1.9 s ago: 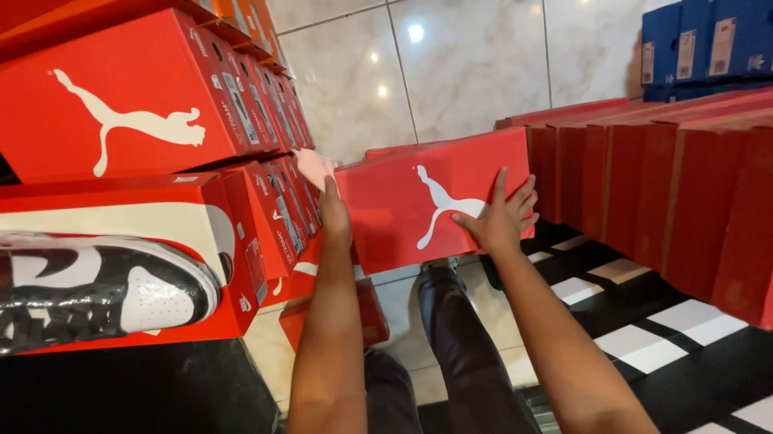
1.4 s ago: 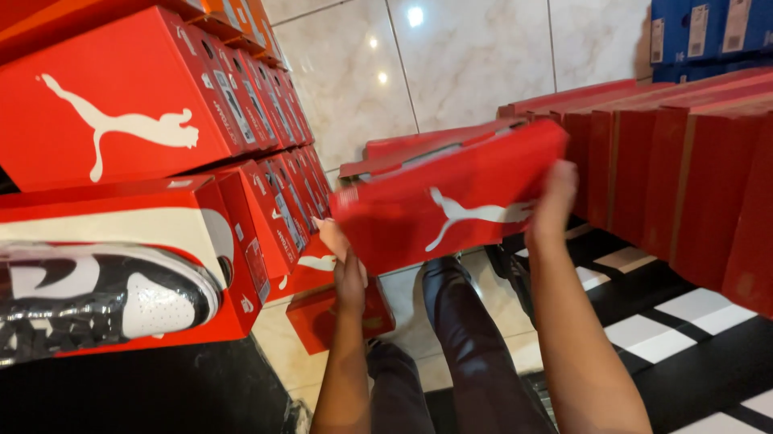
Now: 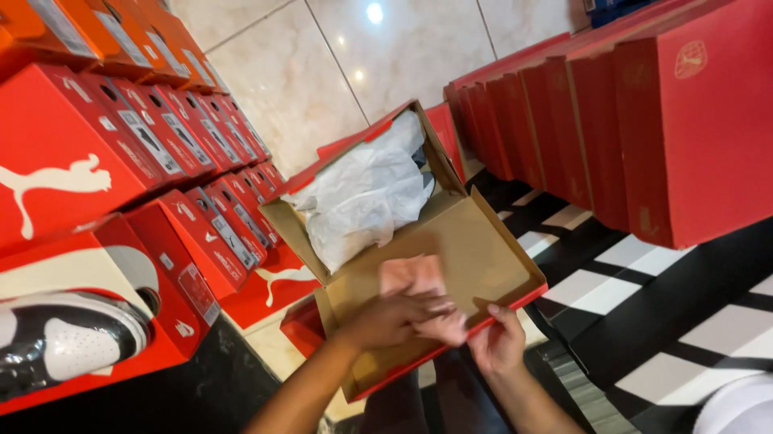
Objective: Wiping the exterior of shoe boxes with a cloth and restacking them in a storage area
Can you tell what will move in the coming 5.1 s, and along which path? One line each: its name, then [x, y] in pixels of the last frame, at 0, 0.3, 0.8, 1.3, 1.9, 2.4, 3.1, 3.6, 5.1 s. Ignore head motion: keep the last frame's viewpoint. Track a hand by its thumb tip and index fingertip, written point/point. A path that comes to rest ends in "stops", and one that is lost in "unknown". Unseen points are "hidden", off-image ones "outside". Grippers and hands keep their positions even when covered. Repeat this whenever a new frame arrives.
pink cleaning cloth: [420, 295] [432, 233] [347, 338] [308, 288] [313, 272] [296, 387] [220, 363] [220, 348] [370, 185]
red Puma shoe box: [399, 235] [397, 229] [382, 233] [340, 195] [362, 205] [362, 338] [234, 328] [260, 299] [271, 273]
red Puma shoe box: [442, 130] [442, 130] [442, 130] [442, 130] [442, 130] [442, 130] [442, 130] [442, 130] [388, 180]
left hand: [421, 325]/[449, 313] [448, 253]/[464, 230] [335, 364]/[351, 352] [316, 280]/[291, 285] [319, 256]/[310, 247] [303, 378]/[294, 354] [233, 349]/[223, 342] [219, 321]/[208, 321] [346, 214]/[317, 213]
right hand: [492, 310]/[485, 287] [493, 301]/[484, 287] [498, 287]/[487, 273] [410, 167]/[432, 136] [431, 168]/[445, 162] [433, 304]/[447, 294] [279, 295]/[294, 266] [276, 273]/[302, 247] [353, 199]/[354, 172]

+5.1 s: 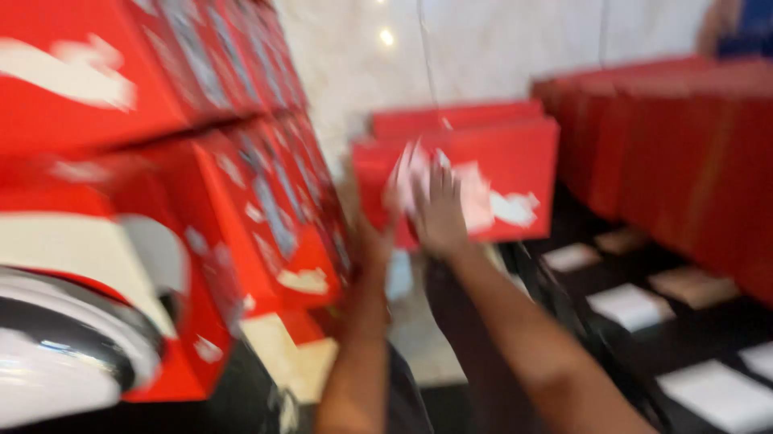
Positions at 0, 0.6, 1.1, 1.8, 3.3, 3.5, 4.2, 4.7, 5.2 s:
pink cleaning cloth: [441, 190] [416, 136] [509, 141] [528, 157] [387, 283] [435, 192] [514, 129] [545, 147] [591, 174]
red Puma shoe box: [459, 187] [463, 187] [447, 201] [433, 204] [438, 165] [442, 166] [439, 173] [442, 170] [468, 174]
left hand: [395, 213]/[359, 201] [400, 213]/[364, 204] [392, 221]/[359, 216] [378, 226]/[348, 218] [376, 197]/[343, 188] [380, 197]/[345, 184] [380, 201]/[348, 195] [380, 200]/[347, 186] [356, 230]/[346, 216]
right hand: [416, 202]/[424, 169] [372, 148]/[380, 149] [469, 138]/[469, 134] [524, 135]/[523, 136] [374, 264]/[370, 255] [441, 211]/[441, 193] [460, 169]/[470, 140] [508, 152]/[529, 138] [653, 181]/[637, 166]

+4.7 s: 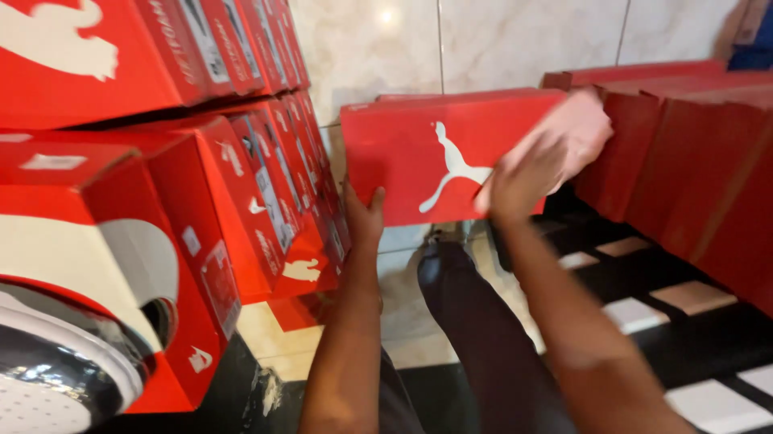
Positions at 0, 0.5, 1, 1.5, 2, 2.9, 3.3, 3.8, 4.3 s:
pink cleaning cloth: [558, 142] [608, 174] [584, 325] [383, 258] [466, 248] [532, 212] [533, 203] [556, 242] [583, 391]
red Puma shoe box: [449, 159] [486, 172] [459, 253] [448, 222] [445, 222] [457, 146] [450, 147] [477, 173] [524, 354]
left hand: [384, 187]/[350, 170] [358, 217]/[347, 201] [338, 286]/[325, 241] [346, 291]/[330, 248] [346, 298]/[331, 253] [394, 144]/[356, 119] [385, 143]/[357, 135] [388, 174]/[360, 160] [360, 426]/[326, 389]
right hand: [519, 145]/[542, 132] [671, 186]/[655, 169] [594, 342]/[612, 334] [364, 282]/[352, 243] [452, 245]/[443, 232] [546, 183]/[567, 180] [529, 146]/[531, 150] [570, 174]/[567, 179] [657, 360]/[637, 341]

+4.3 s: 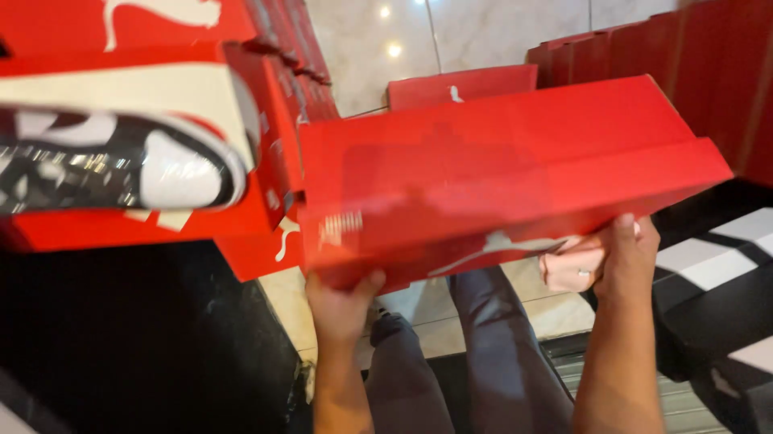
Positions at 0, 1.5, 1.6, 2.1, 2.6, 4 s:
pink cleaning cloth: [572, 265] [373, 272] [391, 271] [397, 296] [494, 139] [718, 272]
red Puma shoe box: [495, 187] [263, 240] [264, 238] [287, 249] [269, 217] [269, 217]
red Puma shoe box: [463, 88] [463, 88] [463, 88] [463, 88] [461, 110] [554, 196]
left hand: [378, 271]/[350, 247] [186, 250]/[192, 257] [189, 253]/[183, 259] [217, 270]/[187, 289] [419, 153]/[403, 141] [348, 273]/[341, 244]
right hand: [625, 216]/[613, 215] [351, 247]/[357, 224] [368, 247]/[372, 225] [366, 276]/[367, 247] [492, 119]/[531, 101] [746, 207]/[736, 164]

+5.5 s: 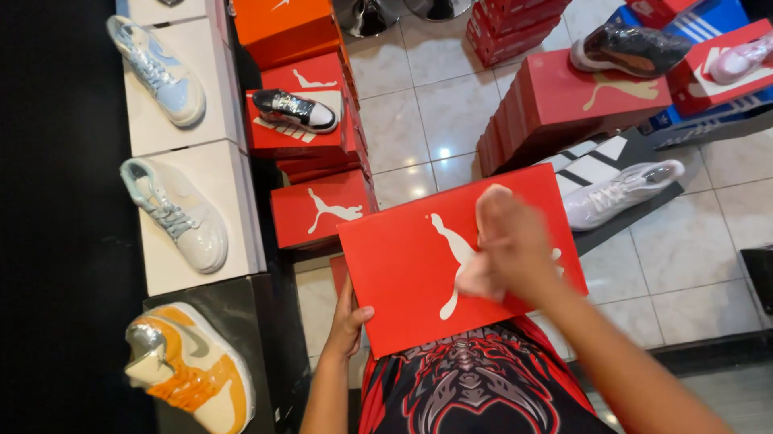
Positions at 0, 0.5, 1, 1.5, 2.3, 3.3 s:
pink cleaning cloth: [487, 247] [466, 214] [451, 225] [465, 241] [395, 195] [316, 194]
red Puma shoe box: [461, 260] [470, 259] [453, 265] [403, 266] [357, 208] [356, 207]
left hand: [369, 313]/[361, 265] [392, 315]/[363, 270] [375, 324]/[350, 279] [333, 320]/[319, 286] [312, 216]/[303, 222] [311, 217]/[294, 216]
right hand: [494, 242]/[490, 204] [433, 212]/[424, 185] [411, 242]/[403, 211] [453, 220]/[465, 196] [387, 181]/[394, 170] [294, 179]/[304, 188]

